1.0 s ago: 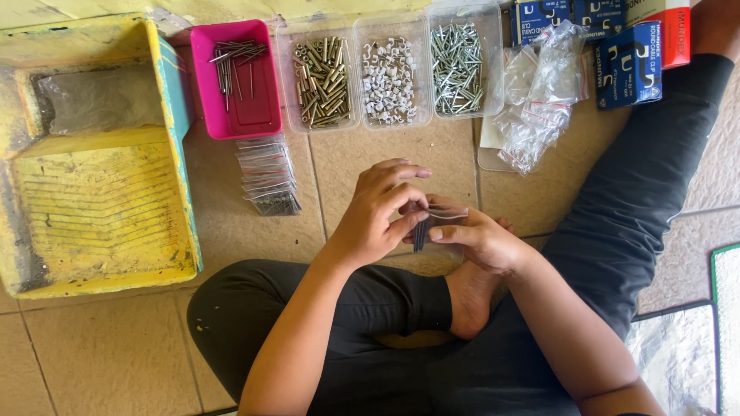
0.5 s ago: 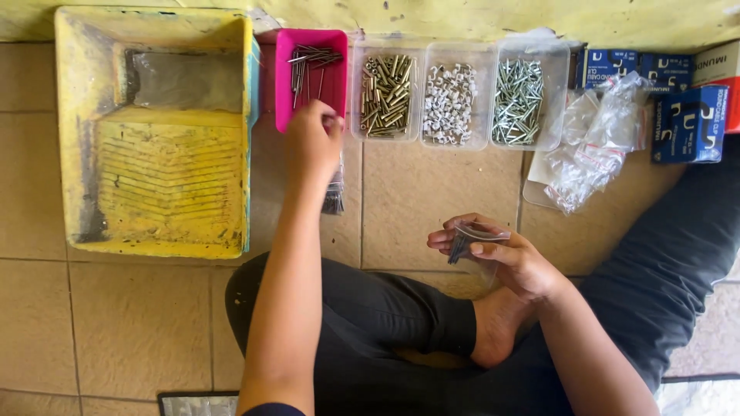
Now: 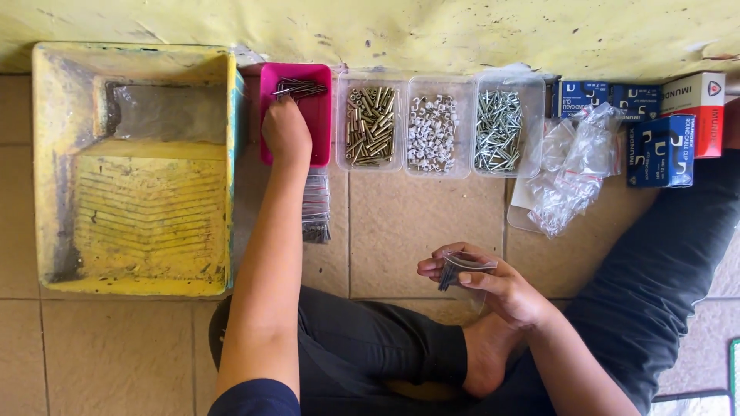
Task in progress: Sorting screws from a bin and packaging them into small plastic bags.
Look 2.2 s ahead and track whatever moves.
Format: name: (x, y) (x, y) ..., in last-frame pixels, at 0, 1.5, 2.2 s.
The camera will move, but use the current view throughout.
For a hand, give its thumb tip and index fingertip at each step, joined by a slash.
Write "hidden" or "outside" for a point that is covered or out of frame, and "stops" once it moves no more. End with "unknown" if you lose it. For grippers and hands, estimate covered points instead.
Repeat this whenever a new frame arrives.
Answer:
small clear zip bag of dark screws: (461, 274) (457, 290) (463, 288)
left hand: (289, 107)/(289, 110) (438, 241)/(436, 211) (471, 263)/(476, 253)
right hand: (463, 278)/(437, 256) (454, 295)/(429, 273) (472, 274)/(448, 266)

